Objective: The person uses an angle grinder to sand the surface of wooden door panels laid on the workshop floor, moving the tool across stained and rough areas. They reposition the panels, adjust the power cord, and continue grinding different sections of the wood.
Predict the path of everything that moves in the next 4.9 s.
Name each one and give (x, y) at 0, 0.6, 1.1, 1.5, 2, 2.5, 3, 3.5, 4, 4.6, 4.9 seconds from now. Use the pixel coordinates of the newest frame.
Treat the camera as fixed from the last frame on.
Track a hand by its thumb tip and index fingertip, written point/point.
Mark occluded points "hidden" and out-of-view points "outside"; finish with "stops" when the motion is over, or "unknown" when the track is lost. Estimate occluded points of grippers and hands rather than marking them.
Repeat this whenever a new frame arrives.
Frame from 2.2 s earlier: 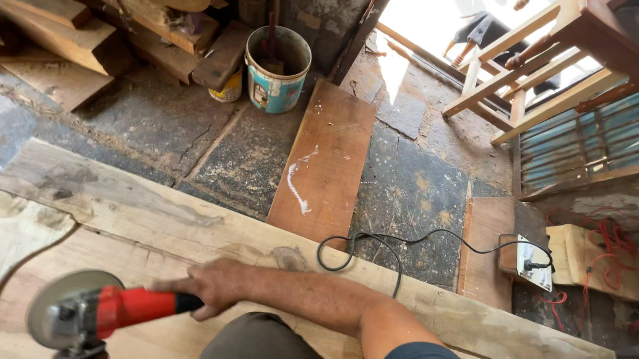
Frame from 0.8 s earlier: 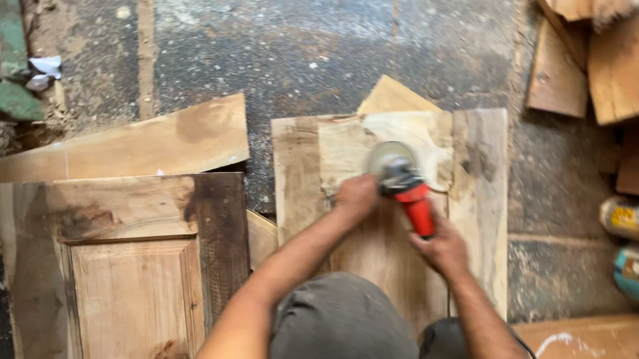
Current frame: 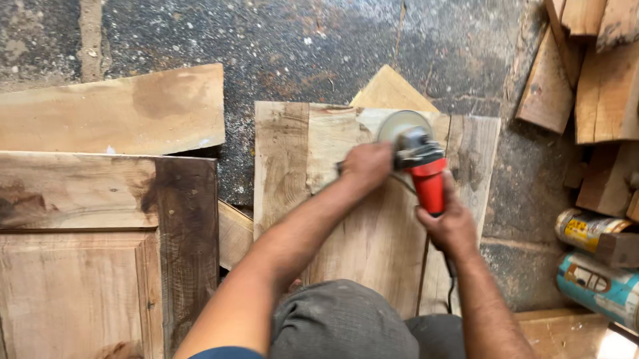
red angle grinder: (422, 163) (299, 143) (334, 141) (311, 192) (285, 128) (468, 167) (451, 221) (449, 210) (447, 222) (445, 210) (478, 136)
left hand: (378, 159)/(377, 161) (267, 160)/(264, 152) (288, 149)/(290, 147) (268, 188)/(269, 188) (274, 149)/(256, 148) (418, 165)/(414, 166) (411, 211)/(407, 210) (410, 210)/(404, 208) (414, 213)/(409, 211) (419, 191)/(413, 189) (435, 131)/(433, 130)
right hand: (419, 212)/(449, 173) (326, 188)/(326, 144) (345, 193)/(360, 149) (326, 239)/(337, 196) (317, 179)/(315, 126) (462, 214)/(501, 179) (448, 268)/(481, 236) (443, 263)/(474, 229) (442, 268)/(478, 233) (435, 252)/(470, 223) (470, 183)/(501, 144)

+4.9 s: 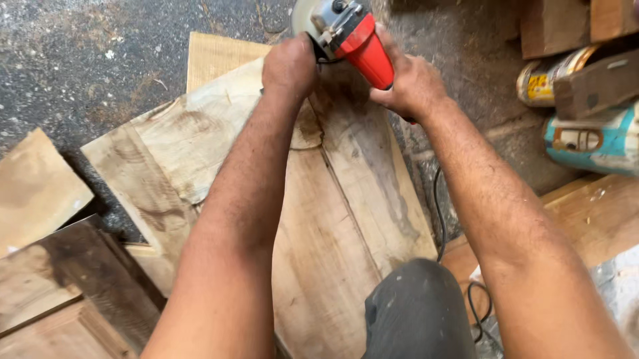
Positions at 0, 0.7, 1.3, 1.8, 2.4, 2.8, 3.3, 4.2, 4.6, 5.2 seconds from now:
red angle grinder: (351, 38) (401, 149) (380, 135) (380, 137) (347, 101) (415, 192) (372, 52) (397, 96) (389, 67) (391, 116)
left hand: (304, 59)/(302, 59) (350, 163)/(350, 162) (352, 163)/(349, 162) (333, 145)/(329, 145) (303, 121)/(302, 119) (367, 199)/(365, 197) (305, 56)/(303, 58) (352, 111)/(350, 110) (329, 65)/(329, 64) (341, 121)/(341, 122)
right hand: (375, 95)/(381, 31) (425, 196)/(425, 139) (422, 184)/(409, 125) (400, 181)/(408, 128) (381, 146)/(379, 94) (434, 228)/(442, 182) (372, 71)/(386, 33) (418, 144)/(434, 93) (400, 98)/(412, 44) (396, 164)/(418, 105)

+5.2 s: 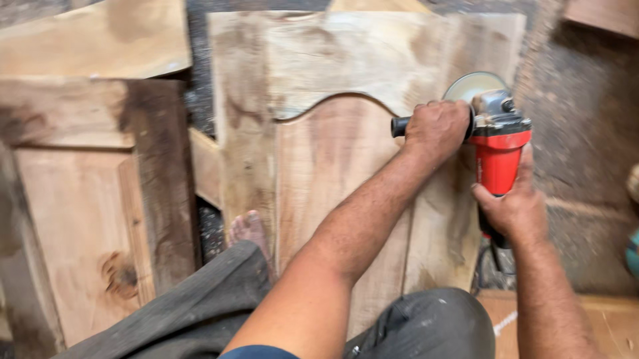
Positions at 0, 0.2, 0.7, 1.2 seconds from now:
red angle grinder: (499, 140) (424, 97) (260, 97) (472, 62)
left hand: (446, 120)/(444, 122) (376, 99)/(376, 100) (249, 110)/(235, 111) (425, 46)/(424, 52)
right hand: (473, 189)/(532, 142) (424, 157)/(460, 97) (296, 136)/(281, 78) (456, 118)/(505, 56)

